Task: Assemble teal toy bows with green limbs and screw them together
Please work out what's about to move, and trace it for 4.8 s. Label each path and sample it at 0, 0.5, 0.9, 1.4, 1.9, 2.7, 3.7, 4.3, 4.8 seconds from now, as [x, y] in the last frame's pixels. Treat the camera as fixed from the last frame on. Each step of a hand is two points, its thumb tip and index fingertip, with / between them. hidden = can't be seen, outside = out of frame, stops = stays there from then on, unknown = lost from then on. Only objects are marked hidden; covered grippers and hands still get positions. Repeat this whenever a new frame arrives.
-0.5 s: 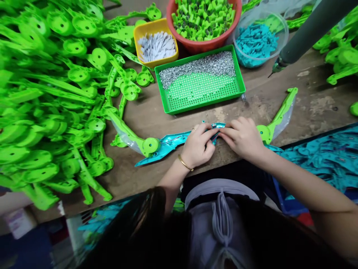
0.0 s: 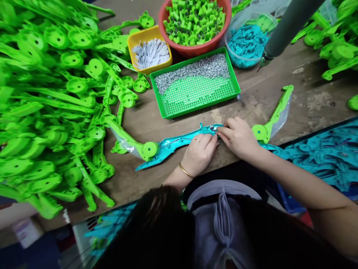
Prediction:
left hand: [217, 145]/[218, 138] [218, 129]/[216, 130] [218, 130]/[217, 132] [218, 129]/[217, 130] [219, 129]/[217, 130] [215, 132]/[219, 132] [214, 137]/[215, 135] [217, 146]/[216, 135] [210, 146]/[208, 141]
right hand: [218, 132]/[217, 132] [225, 133]/[223, 133] [227, 129]/[224, 127] [232, 132]/[230, 128] [222, 128]/[222, 129] [224, 129]/[225, 131] [235, 135]/[233, 129] [221, 136]/[217, 133] [220, 135]/[214, 133]

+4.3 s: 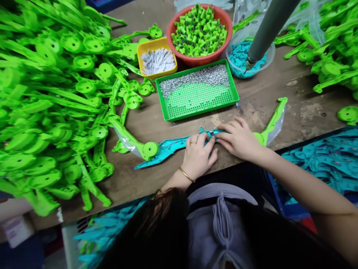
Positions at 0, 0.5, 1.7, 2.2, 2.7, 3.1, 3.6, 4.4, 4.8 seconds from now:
left hand: [216, 150]/[215, 139] [209, 149]/[207, 145] [214, 143]/[221, 138] [211, 143]/[220, 135] [212, 143]/[221, 135] [211, 146]/[220, 137] [210, 144]/[216, 137] [210, 142]/[211, 140] [214, 142]/[214, 141]
right hand: [219, 140]/[216, 138] [219, 139]/[213, 137] [226, 138]/[225, 136] [225, 136]/[224, 136] [225, 136]/[224, 138] [225, 135]/[225, 138] [232, 139]/[230, 135] [232, 142]/[233, 138] [242, 148]/[241, 145]

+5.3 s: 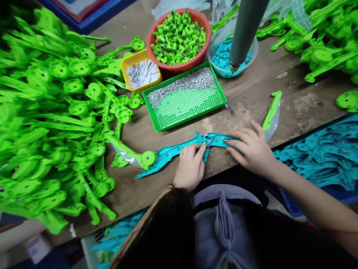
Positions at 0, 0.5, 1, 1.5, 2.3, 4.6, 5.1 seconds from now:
left hand: [201, 157]/[208, 144] [207, 157]/[206, 148] [208, 157]/[206, 147] [206, 157]/[204, 146] [209, 158]/[205, 146] outside unknown
right hand: [229, 149]/[227, 144] [212, 148]/[211, 144] [215, 152]/[211, 147] [212, 153]/[207, 145] [212, 142]/[208, 139] [269, 102]/[265, 93] [149, 67]/outside

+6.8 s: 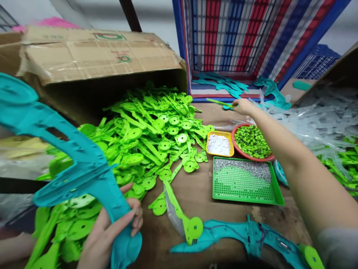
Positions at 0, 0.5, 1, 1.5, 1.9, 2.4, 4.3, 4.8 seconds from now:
teal bow cover half: [87, 174] [70, 202] [94, 201] [142, 201] [171, 204] [177, 212] [172, 208] [189, 219]
small green peg with spring: hidden hidden hidden [263, 146] outside outside outside outside
left hand: [136, 209]/[129, 186] [126, 236]/[118, 209] [146, 236]/[139, 207] [189, 247]/[179, 207] [195, 221]/[209, 212] [203, 232]/[215, 218] [192, 242]/[200, 218] unknown
right hand: [231, 110]/[231, 108] [227, 133]/[232, 129] [237, 125]/[239, 123] [266, 150]/[262, 146] outside outside [251, 184]/[251, 188] outside

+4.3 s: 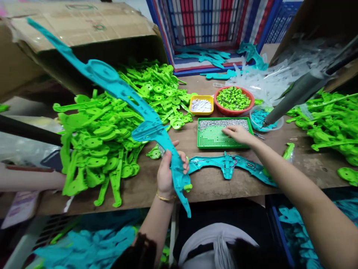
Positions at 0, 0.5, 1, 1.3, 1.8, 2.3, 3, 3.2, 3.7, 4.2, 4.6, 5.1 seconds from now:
teal bow cover half: [151, 129] [168, 142] [195, 193] [212, 206] [222, 215] [222, 212] [220, 214] [212, 209] [173, 167] [233, 146] [233, 155] [230, 162]
small green peg with spring: [188, 187] [236, 181] [265, 235] hidden hidden hidden hidden hidden hidden hidden hidden hidden
small green peg with spring: hidden hidden hidden hidden [218, 111] [194, 170] [188, 180] [161, 187] hidden hidden hidden hidden
right hand: [226, 130]/[227, 135] [215, 178]/[217, 180] [237, 101]/[237, 102] [237, 105]/[238, 104] [219, 112]/[219, 114] [192, 176]/[194, 172] [186, 184]/[188, 184] [215, 197]/[213, 184] [198, 205]/[192, 172] [264, 163]/[257, 138] [260, 167]/[256, 149] [258, 172]/[254, 152]

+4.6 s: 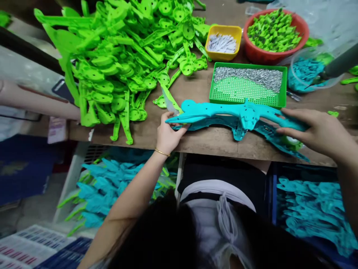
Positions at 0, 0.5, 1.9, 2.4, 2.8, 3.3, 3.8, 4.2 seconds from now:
teal bow body with green limbs: [239, 128] [239, 128] [241, 132] [249, 132] [248, 129] [253, 127] [268, 126] [280, 127]
teal bow cover half: [248, 114] [243, 122] [238, 125] [241, 127] [239, 127] [242, 128] [251, 128] [255, 128]
left hand: [188, 126]/[176, 116] [179, 138]/[166, 121] [175, 139]/[169, 126] [244, 118]/[241, 114] [246, 124]/[239, 122] [260, 128]/[253, 124] [288, 144]/[264, 138] [289, 148]/[266, 138]
right hand: [280, 131]/[280, 112] [276, 136]/[276, 116] [264, 137]/[266, 121] [259, 143]/[264, 130] [245, 149]/[238, 137] [290, 154]/[286, 159] [306, 153]/[295, 160] [332, 136]/[307, 143]

